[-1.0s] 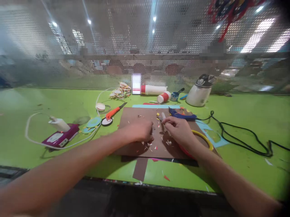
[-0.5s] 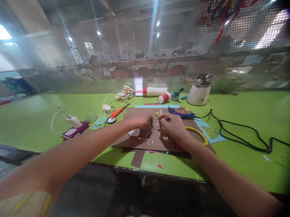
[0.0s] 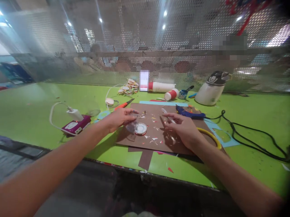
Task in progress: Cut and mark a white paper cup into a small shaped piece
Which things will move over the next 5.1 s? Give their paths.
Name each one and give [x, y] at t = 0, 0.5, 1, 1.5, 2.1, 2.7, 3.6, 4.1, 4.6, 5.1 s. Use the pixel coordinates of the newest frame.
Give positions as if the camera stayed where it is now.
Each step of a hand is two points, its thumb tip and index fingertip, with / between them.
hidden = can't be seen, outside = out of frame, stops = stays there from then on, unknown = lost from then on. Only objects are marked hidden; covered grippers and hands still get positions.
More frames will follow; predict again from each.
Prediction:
clear plastic pen: [169, 117] [170, 123] [157, 122] [151, 110] [155, 109] [150, 118] [146, 126] [164, 115] [187, 102] [193, 116]
small transparent plastic ruler: [131, 125] [139, 118] [138, 117] [139, 114] [136, 115] [129, 111] [130, 113] [130, 128] [144, 131] [148, 132]
white paper cup base with red rim: [141, 128] [141, 128] [141, 128] [141, 128] [141, 128] [141, 128] [140, 132] [147, 130] [150, 132] [150, 132]
left hand: [137, 118]/[140, 113] [142, 116]/[146, 110] [140, 113]/[143, 106] [141, 114]/[145, 102] [142, 123]/[143, 99] [135, 109]/[129, 92] [136, 114]/[132, 97] [137, 131]/[136, 109] [145, 142]/[156, 118] [146, 141]/[156, 121]
right hand: [167, 126]/[162, 116] [164, 122]/[160, 120] [151, 123]/[149, 123] [141, 116]/[146, 122] [146, 113]/[149, 120] [151, 123]/[142, 119] [149, 135]/[139, 125] [149, 139]/[146, 126] [176, 106]/[178, 113] [194, 99]/[188, 112]

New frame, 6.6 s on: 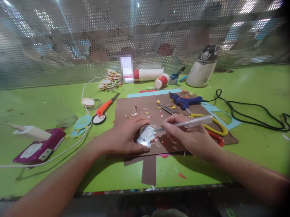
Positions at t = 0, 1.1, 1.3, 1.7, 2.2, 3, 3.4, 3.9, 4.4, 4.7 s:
clear plastic pen: [185, 124] [178, 126] [178, 127] [179, 127] [179, 127] stops
right hand: [163, 124]/[165, 129] [157, 127]/[159, 132] stops

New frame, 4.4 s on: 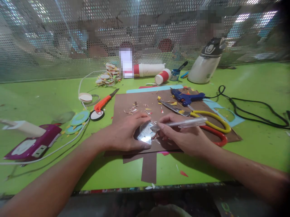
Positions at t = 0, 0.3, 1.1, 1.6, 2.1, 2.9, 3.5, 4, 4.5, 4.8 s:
clear plastic pen: [180, 124] [180, 124] [181, 125] [181, 124] [180, 120] [167, 111] [170, 114] [171, 115] stops
left hand: [150, 147]/[154, 123] [150, 147]/[154, 123] [151, 147]/[154, 124] [150, 146]/[154, 125] [151, 147]/[154, 126] [149, 145]/[155, 128] [150, 146]/[157, 127] [149, 145]/[156, 126] [149, 146]/[154, 129] [149, 146]/[153, 131]
right hand: [157, 124]/[158, 130] [158, 124]/[159, 128] [158, 126]/[159, 131] [159, 124]/[160, 129] [157, 125]/[159, 128] [150, 121]/[153, 126] [152, 122]/[158, 133] [154, 123]/[153, 130] stops

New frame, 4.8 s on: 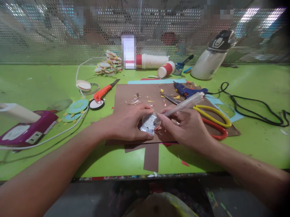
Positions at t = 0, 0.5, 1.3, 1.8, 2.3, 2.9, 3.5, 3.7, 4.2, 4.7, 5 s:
clear plastic pen: [179, 107] [180, 106] [191, 105] [187, 108] [184, 108] [183, 108] [180, 109] stops
left hand: [152, 136]/[156, 122] [153, 136]/[157, 121] [151, 138]/[159, 113] [150, 138]/[157, 119] [152, 137]/[156, 120] [151, 136]/[154, 121] stops
right hand: [159, 116]/[158, 122] [159, 116]/[158, 121] [167, 108]/[164, 111] [163, 110]/[160, 119] [161, 112]/[161, 122] [160, 112]/[161, 121] [159, 113]/[161, 124] [159, 113]/[161, 124] stops

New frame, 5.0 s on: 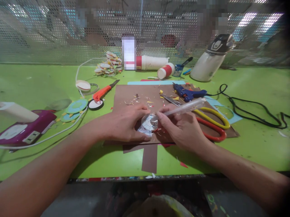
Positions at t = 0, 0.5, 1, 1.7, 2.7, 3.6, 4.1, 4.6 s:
clear plastic pen: [179, 110] [180, 109] [178, 110] [178, 112] [178, 113] [180, 116] [180, 116] [195, 109]
right hand: [157, 114]/[159, 127] [157, 114]/[158, 123] [156, 115]/[158, 126] [155, 116]/[155, 121] [155, 119]/[154, 124] [156, 121]/[154, 127] [155, 121]/[153, 127] [167, 110]/[166, 116]

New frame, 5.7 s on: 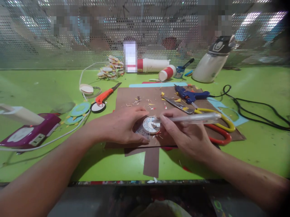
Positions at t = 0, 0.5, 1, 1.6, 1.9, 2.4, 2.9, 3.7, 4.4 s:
clear plastic pen: [188, 119] [183, 118] [179, 116] [178, 116] [179, 115] [178, 116] [178, 116] [177, 117] [178, 118]
right hand: [161, 119]/[160, 126] [158, 119]/[157, 127] [157, 118]/[157, 125] [156, 119]/[155, 124] [157, 119]/[156, 126] [156, 118]/[155, 124] [155, 119]/[154, 124] [154, 121]/[153, 123] [155, 121]/[154, 126]

